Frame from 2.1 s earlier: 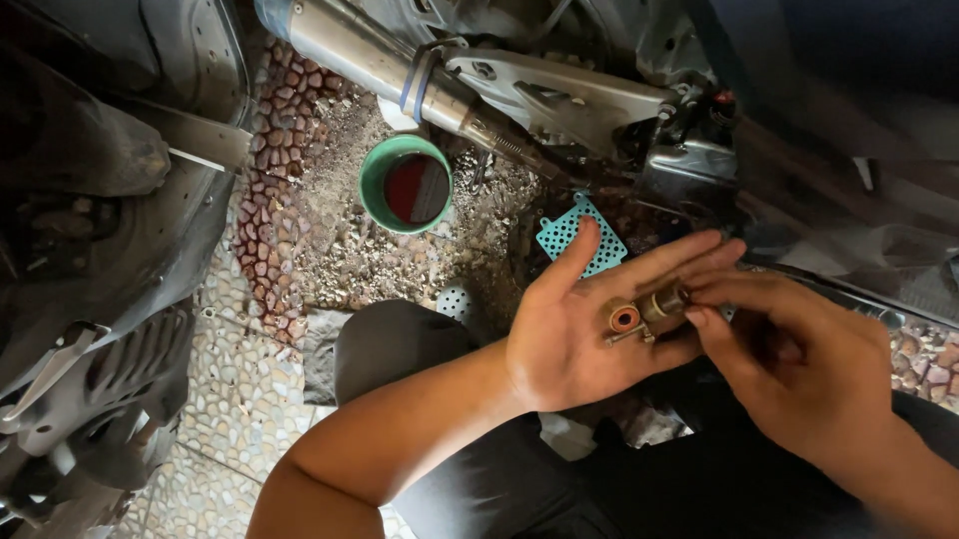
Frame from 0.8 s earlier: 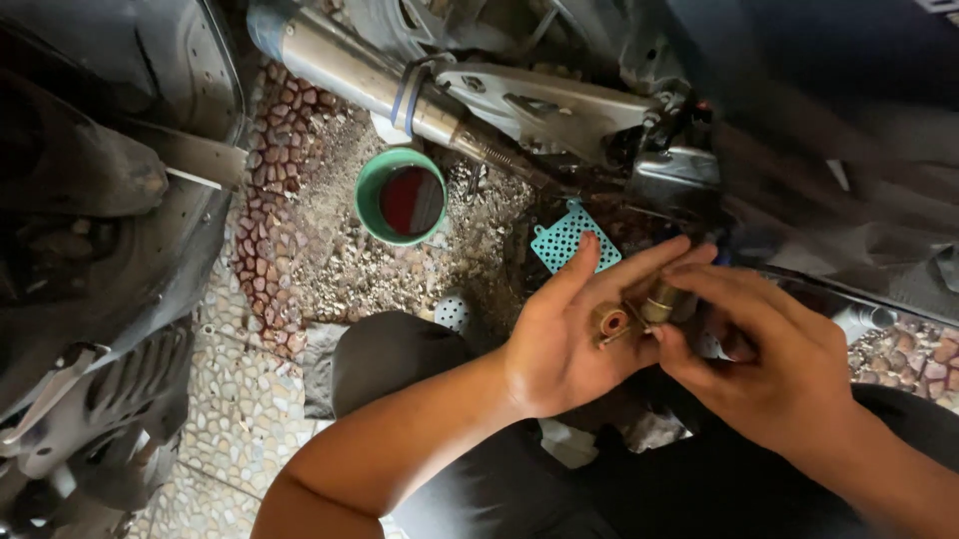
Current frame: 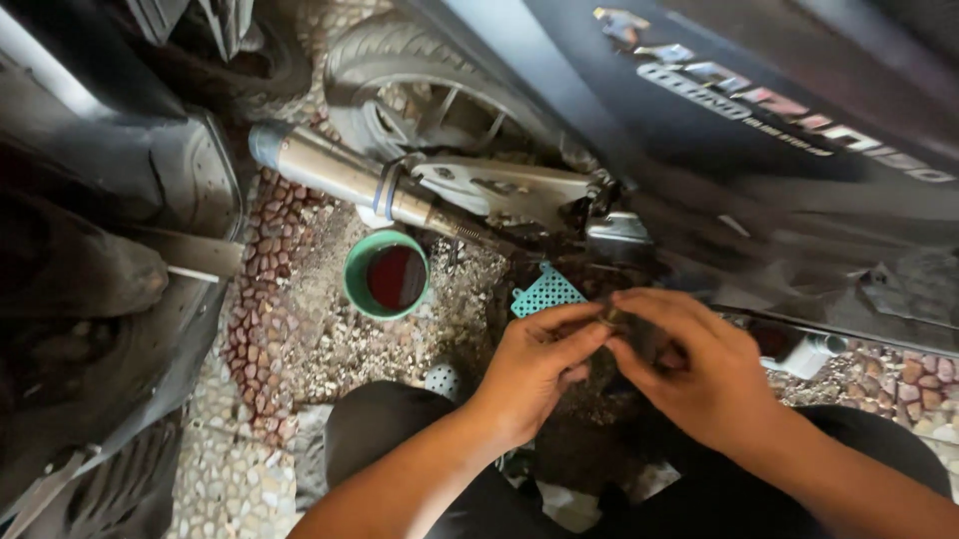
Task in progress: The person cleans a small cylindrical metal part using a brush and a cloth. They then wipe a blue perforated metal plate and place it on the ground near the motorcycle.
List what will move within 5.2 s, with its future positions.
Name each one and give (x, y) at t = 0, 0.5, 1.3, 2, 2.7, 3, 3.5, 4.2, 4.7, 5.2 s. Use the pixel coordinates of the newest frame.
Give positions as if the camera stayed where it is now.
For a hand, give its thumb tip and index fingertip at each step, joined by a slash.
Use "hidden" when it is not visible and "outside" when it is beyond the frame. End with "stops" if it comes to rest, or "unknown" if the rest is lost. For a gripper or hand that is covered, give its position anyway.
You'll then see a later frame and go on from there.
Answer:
small cylindrical metal part: (614, 319) (605, 293) (616, 280) (611, 292) (611, 311) stops
left hand: (595, 329)/(606, 311) (591, 297)/(604, 285) (582, 292)/(592, 282) (590, 299)/(590, 279) (599, 329)/(600, 300) (602, 335)/(597, 304) (600, 337)/(595, 304) (598, 330)/(599, 297) (603, 335)/(599, 302) (604, 336)/(601, 303)
right hand: (615, 344)/(627, 296) (618, 304)/(622, 280) (619, 299)/(611, 268) (618, 315)/(612, 280) (631, 330)/(636, 294) (629, 327)/(630, 291) (628, 328)/(629, 294) (631, 333)/(643, 288) stops

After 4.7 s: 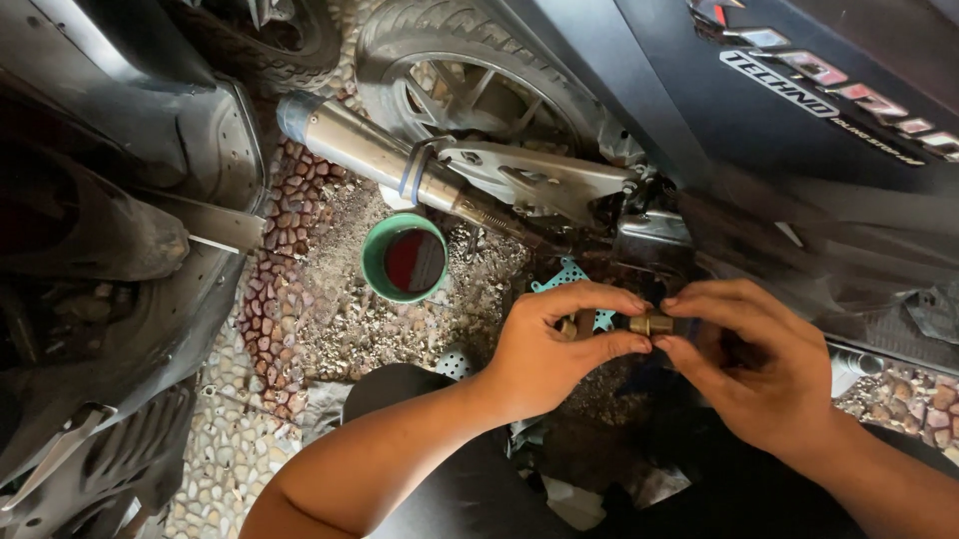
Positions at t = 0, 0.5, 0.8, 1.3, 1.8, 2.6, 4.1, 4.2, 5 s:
small cylindrical metal part: (650, 323) (649, 325) (648, 327) (655, 369) (655, 368) (657, 352) (661, 347) (659, 344) (648, 325)
left hand: (638, 347)/(637, 313) (639, 348)/(638, 313) (637, 351)/(637, 314) (634, 371)/(645, 347) (633, 368)/(652, 342) (636, 351)/(656, 327) (639, 347)/(655, 319) (637, 346)/(651, 315) (632, 345)/(627, 312)
right hand: (666, 340)/(675, 303) (668, 345)/(681, 307) (669, 351)/(681, 317) (670, 395)/(700, 342) (667, 390)/(700, 344) (663, 371)/(680, 336) (657, 364)/(667, 322) (658, 362)/(666, 319) (662, 349)/(673, 307)

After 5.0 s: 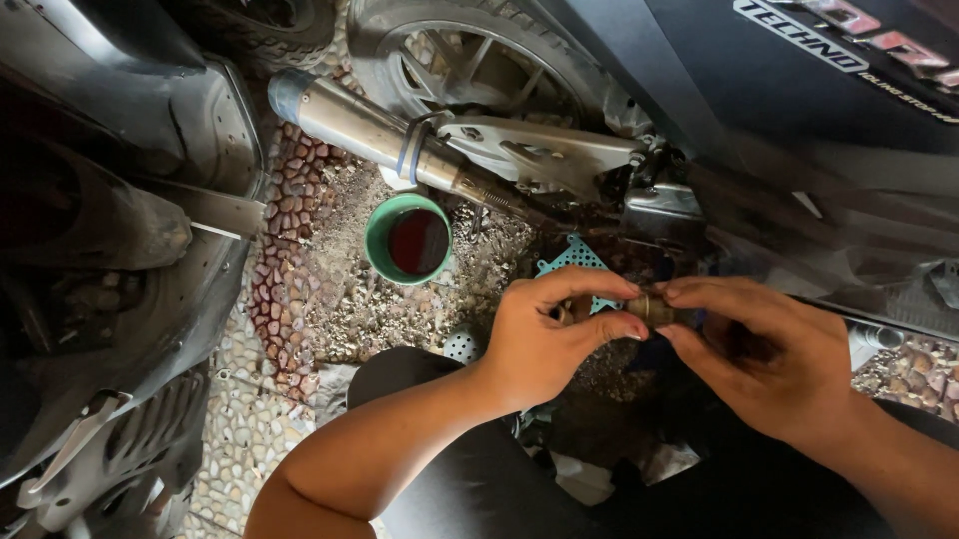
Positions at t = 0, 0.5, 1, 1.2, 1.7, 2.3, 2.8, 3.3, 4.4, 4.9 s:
small cylindrical metal part: (653, 308) (653, 306) (652, 307) (652, 304) (660, 322) (657, 328) (659, 330) (665, 357) (681, 335) (682, 352)
tan cap with orange seal: (562, 314) (565, 319) (566, 320) (565, 319) (566, 324) (568, 326) (569, 326) hidden (576, 332) (574, 328)
left hand: (637, 330)/(631, 295) (643, 332)/(629, 295) (643, 330)/(634, 296) (640, 329)/(632, 296) (645, 342)/(634, 284) (643, 353)/(633, 289) (644, 352)/(629, 290) (646, 379)/(652, 297) (649, 361)/(655, 304) (650, 342)/(637, 302)
right hand: (669, 333)/(679, 290) (674, 328)/(680, 292) (672, 330)/(680, 293) (672, 327)/(677, 291) (665, 343)/(675, 295) (671, 379)/(676, 323) (663, 372)/(665, 314) (666, 389)/(647, 330) (688, 363)/(694, 317) (665, 369)/(665, 321)

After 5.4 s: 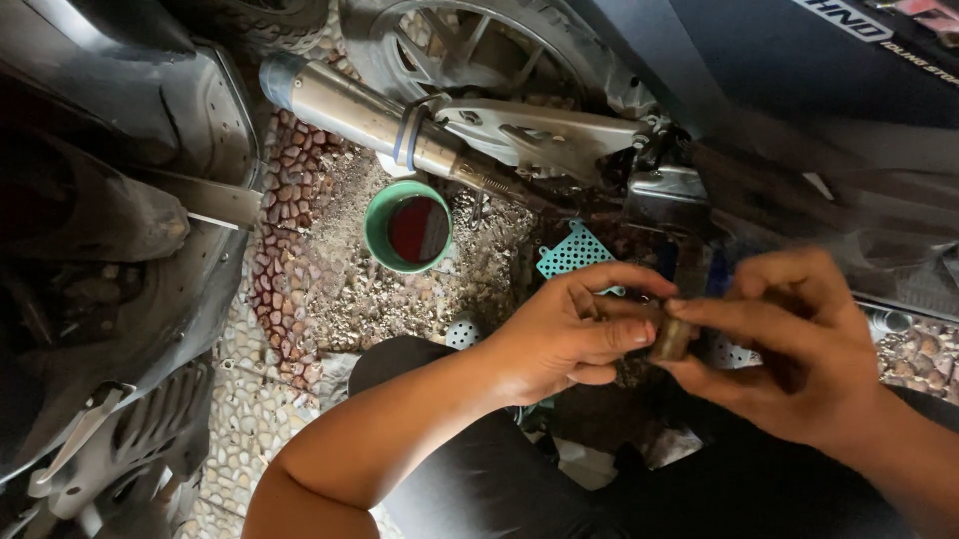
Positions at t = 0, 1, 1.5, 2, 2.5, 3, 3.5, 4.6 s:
small cylindrical metal part: (671, 338) (676, 343) (679, 327) (683, 310) (687, 293) (677, 299) (677, 296) (648, 301)
tan cap with orange seal: hidden hidden hidden hidden hidden (589, 287) (623, 272) (635, 266)
left hand: (644, 328)/(671, 294) (653, 330)/(647, 276) (653, 333)/(639, 249) (649, 334)/(646, 253) (614, 275)/(630, 268) (587, 262)/(647, 242) (625, 286)/(654, 263) (614, 271)/(652, 254)
right hand: (677, 356)/(691, 301) (660, 357)/(657, 304) (665, 360)/(649, 298) (657, 353)/(656, 295) (675, 320)/(700, 270) (677, 321)/(686, 267) (674, 322)/(684, 268) (660, 330)/(650, 268)

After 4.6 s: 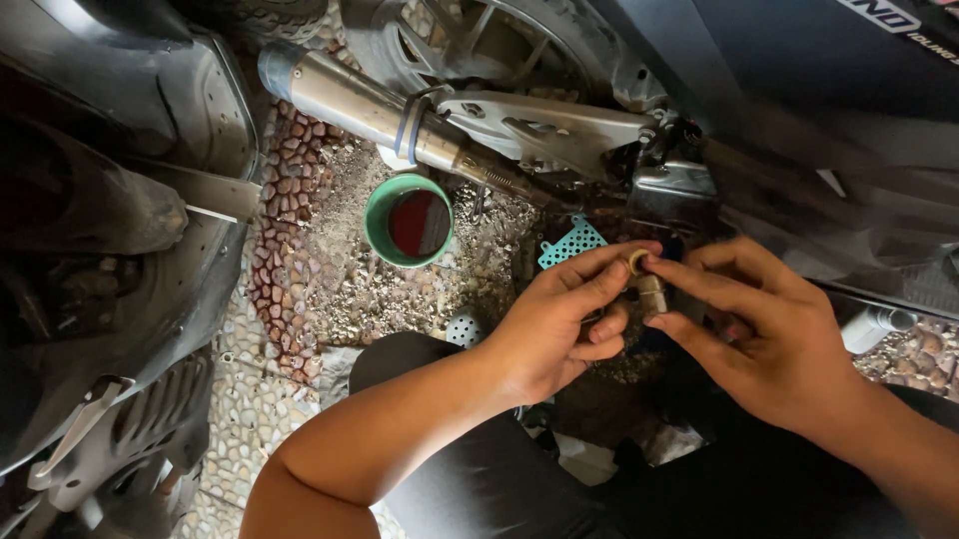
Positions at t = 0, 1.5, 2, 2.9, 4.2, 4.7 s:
small cylindrical metal part: (652, 298) (669, 330) (663, 371) (672, 366) (671, 352) (673, 360)
tan cap with orange seal: (640, 262) (664, 294) (669, 344) (679, 337) stops
left hand: (618, 266)/(657, 250) (641, 322)/(671, 273) (643, 350)/(679, 323) (653, 361)/(688, 347) (653, 339)/(692, 331) (653, 344)/(694, 350)
right hand: (664, 327)/(655, 264) (678, 347)/(704, 265) (674, 395)/(668, 314) (667, 392)/(676, 308) (678, 368)/(685, 297) (680, 384)/(684, 297)

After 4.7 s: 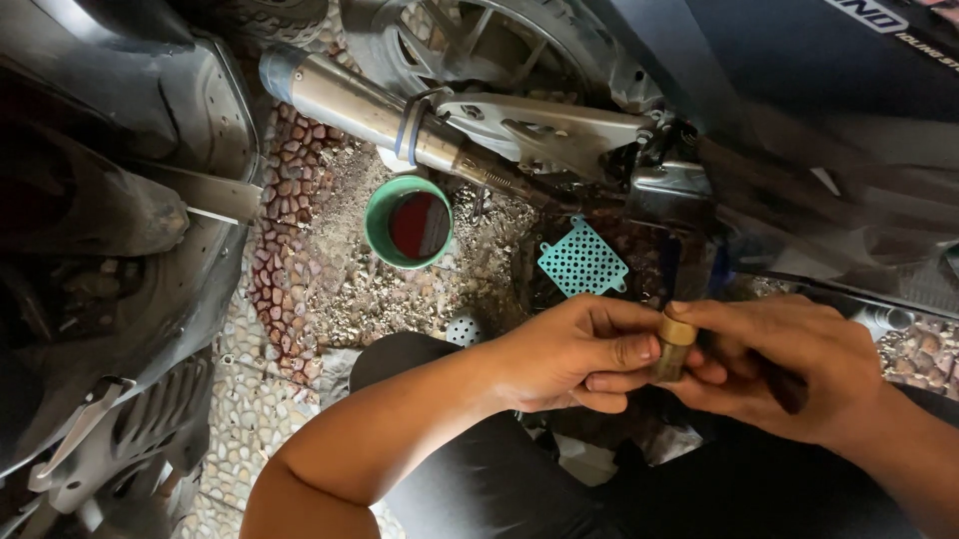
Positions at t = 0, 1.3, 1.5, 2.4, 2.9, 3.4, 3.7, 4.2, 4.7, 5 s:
small cylindrical metal part: (671, 359) (660, 342) (660, 358) (662, 330) (659, 340) (659, 331) (658, 326) (656, 314) stops
tan cap with orange seal: (677, 329) (671, 315) (667, 330) (664, 303) (665, 310) (664, 302) (664, 297) (656, 281) (647, 271) (646, 274)
left hand: (651, 343)/(692, 350) (647, 324)/(681, 321) (647, 330)/(680, 322) (658, 327)/(680, 317) (648, 316)/(686, 320) (651, 317)/(671, 301) (653, 309)/(672, 289) (640, 299)/(661, 277) (637, 295)/(650, 258) (639, 299)/(647, 263)
right hand: (678, 383)/(682, 297) (670, 362)/(673, 289) (669, 377)/(668, 302) (666, 350)/(666, 278) (670, 364)/(666, 283) (667, 353)/(664, 277) (667, 348)/(665, 274) (660, 343)/(671, 286) (651, 333)/(666, 287) (650, 338)/(667, 292)

